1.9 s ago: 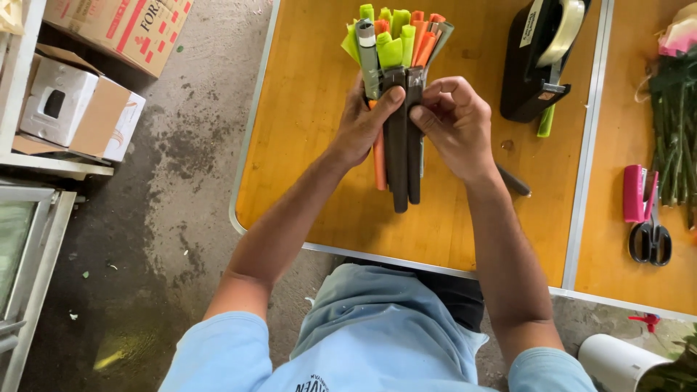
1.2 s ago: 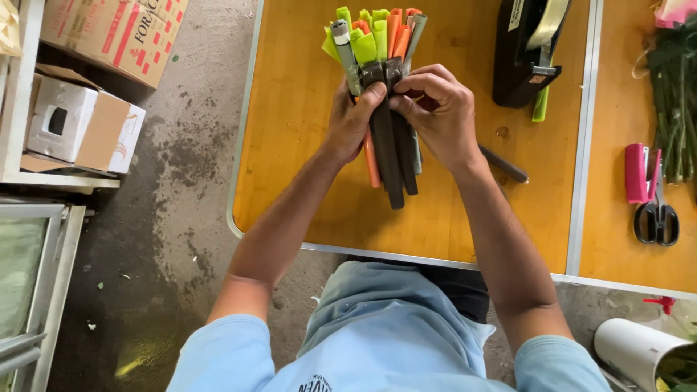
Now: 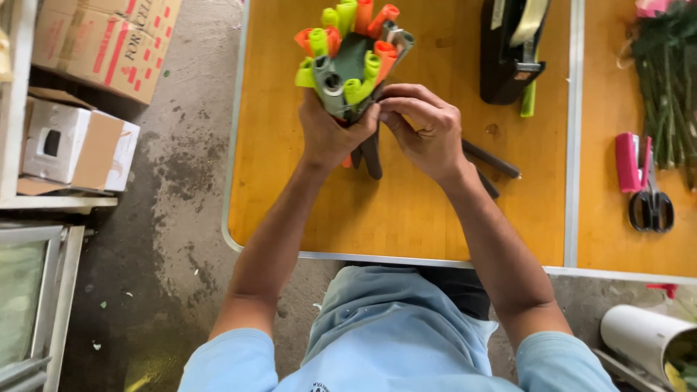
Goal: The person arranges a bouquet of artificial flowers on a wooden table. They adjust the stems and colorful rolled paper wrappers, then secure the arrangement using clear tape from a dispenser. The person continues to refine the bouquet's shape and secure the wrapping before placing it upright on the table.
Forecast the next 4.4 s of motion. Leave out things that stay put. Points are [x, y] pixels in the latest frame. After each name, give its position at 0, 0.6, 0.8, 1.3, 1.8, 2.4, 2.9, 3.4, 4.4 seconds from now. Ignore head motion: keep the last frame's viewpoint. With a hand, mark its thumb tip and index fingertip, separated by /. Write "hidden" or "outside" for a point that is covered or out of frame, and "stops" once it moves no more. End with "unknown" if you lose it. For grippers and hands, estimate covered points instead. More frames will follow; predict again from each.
bouquet of green, orange, grey and brown paper rolls: [353, 82] [330, 91] [345, 97] [356, 100] [356, 99] [362, 106] [359, 103] [365, 95] [365, 93]
dark brown paper roll folded in a V: [486, 166] [457, 141] [461, 140] [391, 129] [387, 132] [394, 145] [398, 151] [393, 140] hidden
left hand: [374, 103]/[328, 62] [357, 93]/[341, 59] [375, 94]/[369, 70] [366, 99]/[364, 80] [369, 96]/[364, 74] [371, 94]/[371, 80] [359, 97]/[376, 95] [379, 117]/[367, 79] [381, 121]/[345, 66]
right hand: [382, 108]/[379, 107] [454, 152]/[455, 129] [458, 127]/[466, 110] [385, 112]/[396, 93] [383, 115]/[397, 102] [387, 132]/[390, 110] [399, 138]/[398, 116] [394, 124]/[397, 115] [385, 156]/[393, 115]

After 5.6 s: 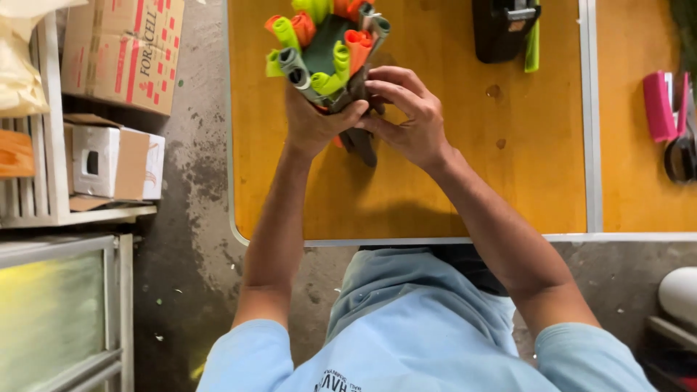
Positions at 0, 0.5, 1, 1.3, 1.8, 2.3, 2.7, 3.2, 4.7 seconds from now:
bouquet of green, orange, grey and brown paper rolls: [332, 71] [331, 71] [327, 73] [326, 81] [335, 86] [341, 89] [346, 90] [342, 90] [337, 84]
left hand: [364, 100]/[332, 55] [360, 102]/[321, 48] [354, 88]/[331, 51] [348, 72]/[335, 48] [343, 72]/[343, 64] [353, 80]/[351, 67] [365, 84]/[358, 66] [365, 81]/[352, 62] [347, 78]/[343, 66]
right hand: [358, 118]/[366, 85] [358, 125]/[365, 89] [347, 116]/[356, 81] [351, 112]/[351, 82] [358, 96]/[362, 76] [363, 97]/[367, 59] [369, 92]/[376, 56] [369, 90]/[364, 76] [361, 106]/[359, 92]

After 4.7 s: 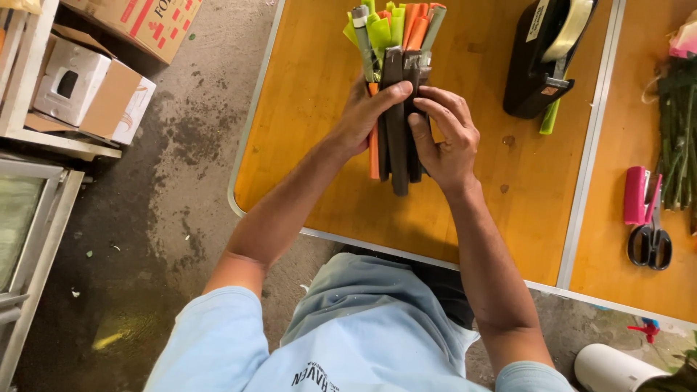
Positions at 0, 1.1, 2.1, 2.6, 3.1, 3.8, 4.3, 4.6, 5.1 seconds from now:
bouquet of green, orange, grey and brown paper rolls: [396, 87] [406, 92] [409, 92] [411, 97] [426, 133] [439, 138] [456, 146] [474, 147] [507, 137]
left hand: [409, 85]/[404, 73] [418, 99]/[412, 70] [424, 103]/[418, 68] [431, 102]/[409, 80] [435, 137]/[428, 90] [449, 151]/[456, 95] [472, 170]/[473, 81] [461, 154]/[454, 98] [368, 166]/[378, 128]
right hand: [415, 114]/[416, 101] [432, 101]/[437, 89] [429, 106]/[436, 95] [430, 102]/[442, 86] [440, 145]/[513, 76] [448, 141]/[522, 98] [463, 136]/[535, 95] [501, 125]/[515, 105] [514, 133]/[588, 100]

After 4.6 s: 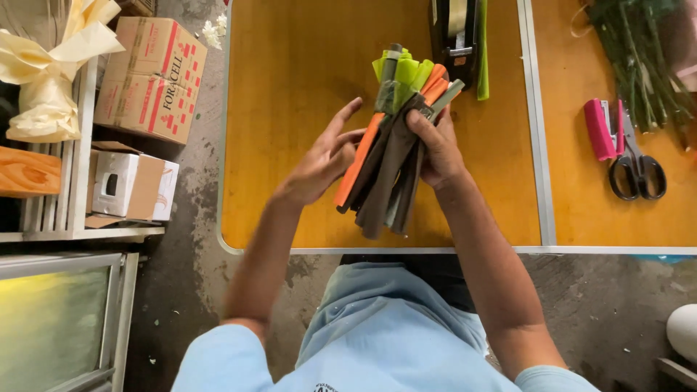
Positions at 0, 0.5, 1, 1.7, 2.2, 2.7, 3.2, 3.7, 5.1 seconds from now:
bouquet of green, orange, grey and brown paper rolls: [397, 136] [405, 119] [407, 124] [481, 121] [390, 124] [394, 119] [402, 118] [383, 114] [365, 113]
left hand: [353, 147]/[358, 100] [298, 180]/[305, 146] [326, 159]/[313, 143] [329, 188]/[332, 158] [400, 133]/[395, 79] [384, 121]/[400, 84] [409, 133]/[412, 116] [413, 129]/[397, 110] [395, 115]/[379, 101]
right hand: [408, 110]/[423, 87] [402, 114]/[461, 63] [398, 113]/[457, 62] [462, 109]/[445, 69] [375, 122]/[407, 51] [389, 118]/[458, 35] [408, 112]/[475, 42] [432, 110]/[454, 75] [375, 145]/[393, 92]

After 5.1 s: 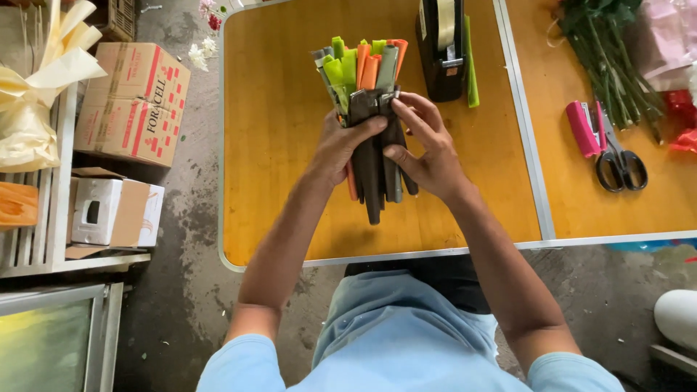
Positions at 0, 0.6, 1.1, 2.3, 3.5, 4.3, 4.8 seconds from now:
bouquet of green, orange, grey and brown paper rolls: [368, 120] [363, 117] [332, 108] [313, 111] [315, 99] [322, 92] [322, 89]
dark brown paper roll folded in a V: hidden [396, 154] [495, 117] [508, 110] stops
lime green paper roll: [470, 62] [470, 62] [470, 62] [338, 126] [333, 124] [342, 120] [344, 119]
left hand: [398, 120]/[380, 108] [393, 116]/[373, 107] [338, 106]/[342, 97] [331, 110]/[328, 103] [342, 118]/[308, 99] [348, 122]/[313, 86] [348, 113]/[312, 89]
right hand: [379, 150]/[395, 98] [387, 117]/[391, 99] [512, 60]/[512, 56] [355, 141]/[347, 115] [342, 128]/[344, 111] [354, 119]/[350, 108] [357, 117]/[347, 103]

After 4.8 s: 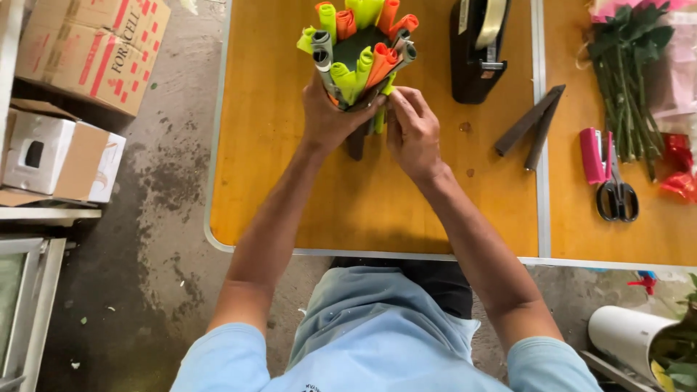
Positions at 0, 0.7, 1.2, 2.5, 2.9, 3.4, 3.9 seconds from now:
bouquet of green, orange, grey and brown paper rolls: [358, 65] [352, 68] [342, 62] [322, 60] [322, 67] [341, 66] [331, 64]
lime green paper roll: [383, 105] [380, 105] [368, 125] [363, 208] [374, 200] [408, 109] [364, 99]
left hand: [382, 98]/[346, 63] [382, 99]/[346, 64] [371, 88]/[347, 63] [352, 81]/[328, 62] [351, 80]/[330, 62] [365, 98]/[329, 64] [356, 90]/[324, 60]
right hand: [393, 105]/[385, 88] [392, 98]/[385, 87] [468, 88]/[483, 82] [355, 113]/[355, 90] [363, 207]/[352, 202] [410, 110]/[423, 90] [363, 89]/[363, 84]

